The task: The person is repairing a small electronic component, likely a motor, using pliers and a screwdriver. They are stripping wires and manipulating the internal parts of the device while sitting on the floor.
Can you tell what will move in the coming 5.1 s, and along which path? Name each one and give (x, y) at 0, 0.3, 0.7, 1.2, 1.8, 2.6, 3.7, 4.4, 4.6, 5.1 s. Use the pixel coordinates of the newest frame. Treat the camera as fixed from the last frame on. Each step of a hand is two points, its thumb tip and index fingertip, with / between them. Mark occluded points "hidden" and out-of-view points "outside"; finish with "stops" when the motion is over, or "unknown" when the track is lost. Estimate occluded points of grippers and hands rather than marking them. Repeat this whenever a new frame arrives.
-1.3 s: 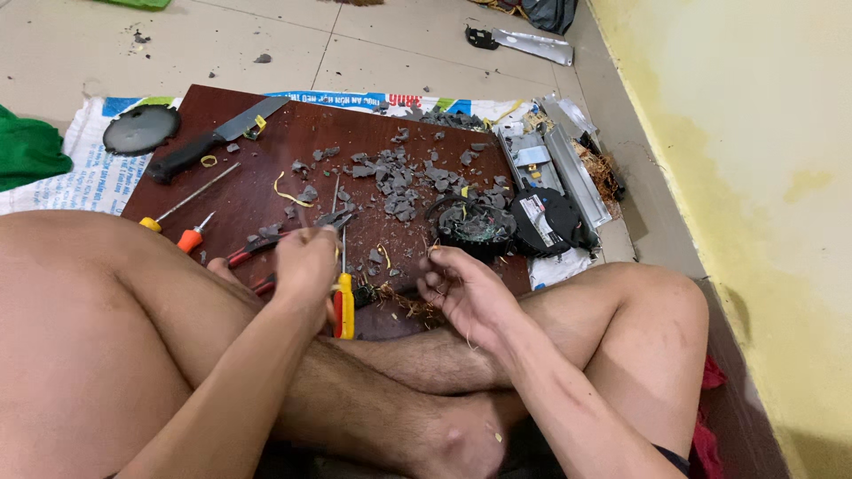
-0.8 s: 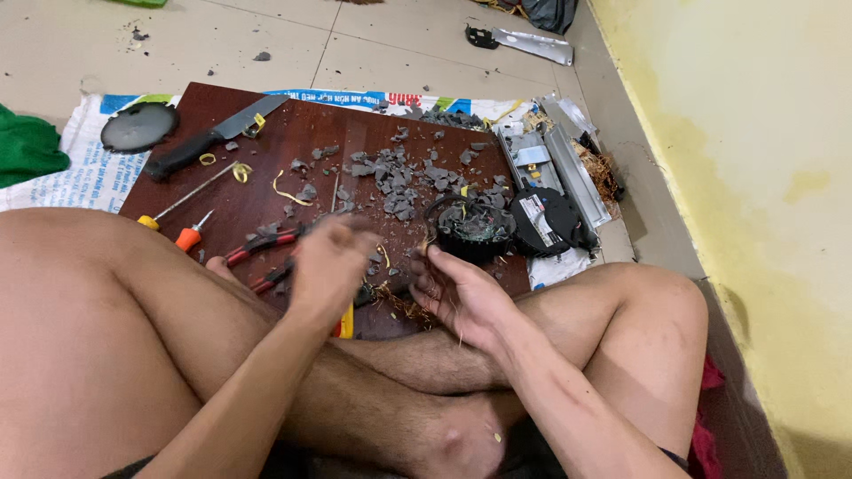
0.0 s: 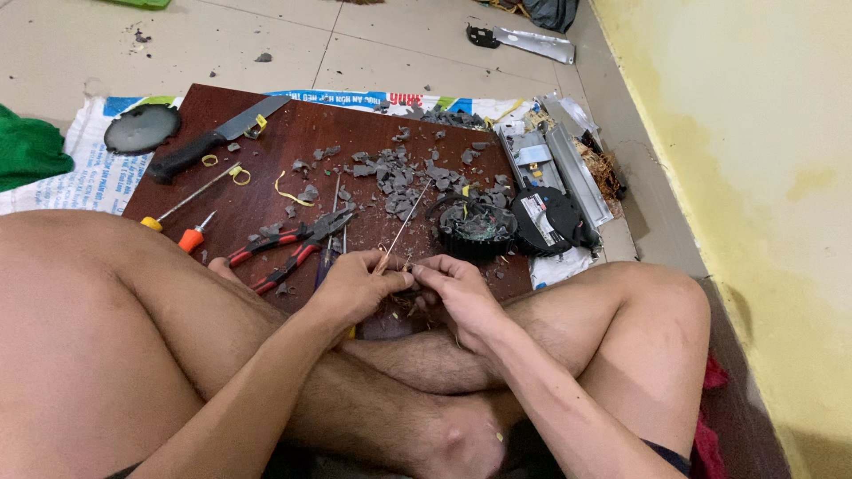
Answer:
orange-handled knife: (382, 263) (385, 260) (376, 252) (375, 257) (365, 252) (364, 251) (375, 255) (364, 253) (371, 253) (371, 253)
thin copper wire: (409, 267) (414, 270) (408, 263) (409, 269) (446, 249) hidden hidden hidden hidden hidden
left hand: (415, 279)/(410, 267) (409, 264)/(410, 276) (393, 263)/(395, 267) (413, 265)/(403, 269) (396, 260)/(390, 265) (403, 271)/(390, 251) (404, 271)/(402, 268) (387, 252)/(389, 260) (398, 251)/(397, 259) (402, 255)/(399, 262)
right hand: (414, 269)/(410, 268) (422, 261)/(416, 259) (417, 264)/(411, 267) (408, 269)/(403, 270) (456, 244)/(460, 249) (450, 248)/(470, 221) (413, 276)/(410, 276) (400, 275)/(401, 266) (407, 270)/(401, 268) (410, 267)/(401, 269)

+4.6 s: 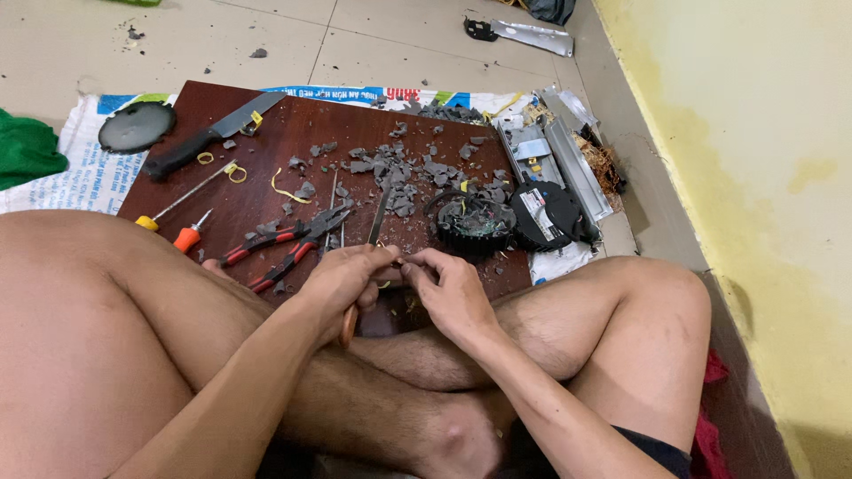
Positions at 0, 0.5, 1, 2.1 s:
left hand: (395, 247)/(395, 256) (400, 251)/(397, 259) (402, 253)/(400, 259) (410, 268)/(405, 248)

